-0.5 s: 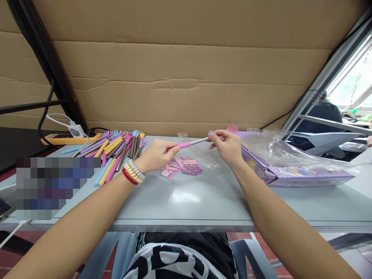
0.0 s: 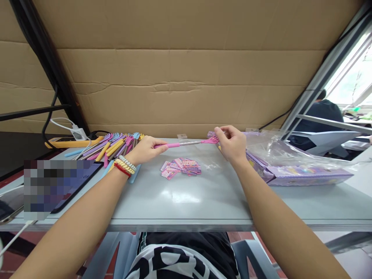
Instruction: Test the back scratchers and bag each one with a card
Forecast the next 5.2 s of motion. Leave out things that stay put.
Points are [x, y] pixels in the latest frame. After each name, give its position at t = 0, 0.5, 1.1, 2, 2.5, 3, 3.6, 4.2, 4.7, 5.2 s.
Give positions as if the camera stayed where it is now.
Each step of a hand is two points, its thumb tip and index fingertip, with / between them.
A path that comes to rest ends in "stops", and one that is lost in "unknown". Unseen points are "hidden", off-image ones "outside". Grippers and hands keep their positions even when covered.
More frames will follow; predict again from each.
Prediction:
pink back scratcher with metal shaft: [193, 143] [191, 156] [194, 155] [186, 156] [180, 151] [189, 127] [196, 126] [195, 131] [183, 143] [183, 138]
pink handle grip: [170, 146] [172, 154] [179, 154] [156, 157] [146, 159] [103, 129] hidden hidden hidden [137, 144]
left hand: [169, 148]/[166, 154] [171, 158]/[173, 157] [181, 157]/[183, 160] [183, 158]/[180, 158] [182, 154]/[178, 156] [138, 129]/[140, 131] [121, 127]/[125, 127] [135, 135]/[137, 138] [179, 145]/[178, 146] [177, 140]/[174, 143]
right hand: [215, 129]/[215, 134] [199, 159]/[201, 159] [198, 158]/[201, 159] [199, 154]/[199, 151] [187, 147]/[192, 145] [259, 120]/[268, 120] [294, 122]/[302, 120] [301, 122]/[273, 122] [198, 137]/[196, 137] [204, 130]/[203, 134]

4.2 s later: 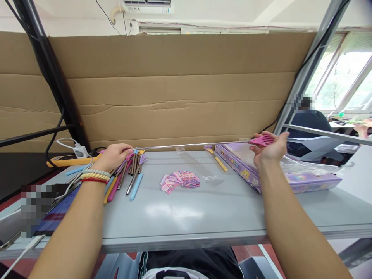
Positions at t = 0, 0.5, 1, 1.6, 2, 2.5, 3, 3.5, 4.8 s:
pink back scratcher with metal shaft: [192, 144] [181, 156] [181, 152] [189, 136] [191, 137] [185, 142] [182, 158] [196, 156] [197, 140]
pink handle grip: hidden hidden [138, 159] [104, 141] [113, 140] [99, 147] [144, 155] [181, 162] [122, 143]
left hand: [135, 150]/[137, 153] [178, 158]/[177, 159] [176, 154]/[172, 156] [137, 139]/[139, 140] [115, 140]/[119, 141] [135, 145]/[136, 146] [180, 161]/[176, 160] [181, 165]/[176, 169] [115, 144]/[116, 143]
right hand: [284, 132]/[261, 133] [194, 151]/[192, 150] [199, 144]/[199, 147] [259, 126]/[258, 125] [285, 130]/[285, 129] [251, 135]/[249, 136] [191, 153]/[190, 152] [190, 160]/[187, 157] [285, 134]/[285, 138]

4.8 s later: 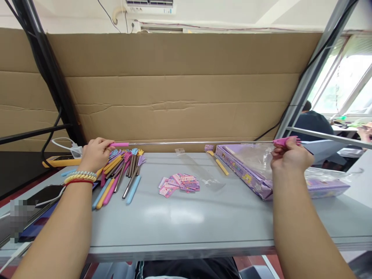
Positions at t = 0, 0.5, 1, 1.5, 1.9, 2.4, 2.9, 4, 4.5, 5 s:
pink back scratcher with metal shaft: [198, 143] [196, 142] [186, 145] [189, 142] [187, 160] [186, 163] [197, 166] [209, 149] stops
pink handle grip: [119, 144] [112, 143] [131, 149] [153, 155] [172, 161] [171, 167] [181, 171] [195, 154] [207, 165] [212, 168]
right hand: [289, 138]/[290, 142] [283, 141]/[289, 137] [291, 134]/[271, 136] [265, 132]/[249, 129] [204, 152]/[200, 150] [196, 163]/[199, 161] [187, 172]/[182, 168] [202, 148]/[200, 151] [205, 148]/[206, 153] [205, 146]/[205, 152]

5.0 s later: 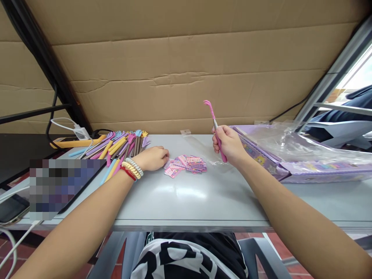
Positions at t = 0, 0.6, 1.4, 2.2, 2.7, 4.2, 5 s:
pink back scratcher with metal shaft: [217, 130] [201, 138] [202, 140] [214, 145] [213, 130] [199, 139] [192, 146]
pink handle grip: [221, 149] hidden hidden hidden [219, 139] hidden [204, 150]
clear plastic bag: [203, 150] [203, 150] [203, 150] [205, 146] [201, 126] [130, 112] [149, 112]
left hand: [168, 158]/[167, 161] [170, 159]/[168, 161] [157, 146]/[154, 147] [147, 147]/[141, 148] [168, 145]/[162, 149] [159, 122]/[157, 130] [176, 134]/[175, 140]
right hand: [214, 125]/[214, 132] [203, 141]/[205, 147] [205, 145]/[210, 151] [209, 160]/[216, 154] [208, 148]/[217, 145] [199, 145]/[210, 153] [194, 151]/[210, 158]

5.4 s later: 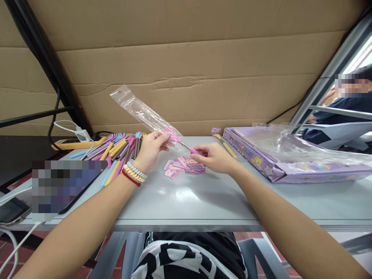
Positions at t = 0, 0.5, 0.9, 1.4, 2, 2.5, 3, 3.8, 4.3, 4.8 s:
pink back scratcher with metal shaft: [186, 146] [177, 144] [174, 144] [174, 143] [180, 141] [181, 137] [182, 136] [187, 132] [184, 130] [183, 131]
pink handle grip: [195, 152] [187, 153] [185, 156] [183, 156] [185, 153] [183, 147] stops
clear plastic bag: [146, 118] [153, 120] [156, 126] [162, 130] [175, 125] [179, 135] [181, 134] [186, 125] [183, 124] [183, 126]
left hand: [172, 133]/[170, 138] [176, 139]/[174, 142] [177, 139]/[174, 143] [178, 141]/[175, 144] [193, 159]/[193, 155] [195, 163]/[192, 161] [196, 167]/[191, 165] [196, 161]/[192, 167] [194, 158]/[191, 159] [194, 161]/[189, 164]
right hand: [192, 157]/[199, 161] [189, 164]/[186, 145] [192, 176]/[182, 145] [190, 174]/[184, 142] [189, 178]/[181, 147] [187, 170]/[190, 131] [189, 167]/[185, 136] [191, 164]/[189, 132] [190, 164]/[191, 131] [187, 168]/[188, 132]

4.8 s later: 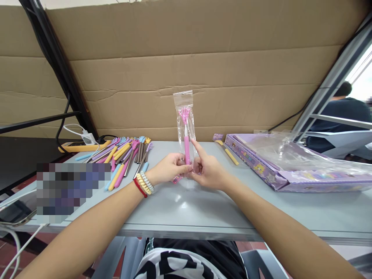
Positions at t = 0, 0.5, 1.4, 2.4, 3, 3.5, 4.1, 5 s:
pink back scratcher with metal shaft: [187, 137] [184, 136] [171, 132] [184, 135] [188, 145] [179, 138] [180, 138] [182, 137]
pink handle grip: [187, 150] [186, 149] [175, 143] [185, 147] [186, 157] [178, 147] stops
clear plastic bag: [186, 132] [184, 131] [169, 129] [183, 127] [188, 142] [179, 134] [186, 131] [187, 131]
left hand: [196, 167]/[192, 170] [194, 166]/[190, 166] [187, 154]/[182, 155] [193, 161]/[192, 158] [195, 172]/[193, 169] [187, 159]/[183, 157] [171, 159]/[172, 156] [169, 158]/[171, 155]
right hand: [189, 173]/[191, 138] [188, 169]/[194, 138] [189, 170]/[185, 171] [191, 164]/[194, 168] [188, 168]/[190, 148] [193, 154]/[193, 152] [192, 165]/[192, 162] [193, 172]/[197, 165]

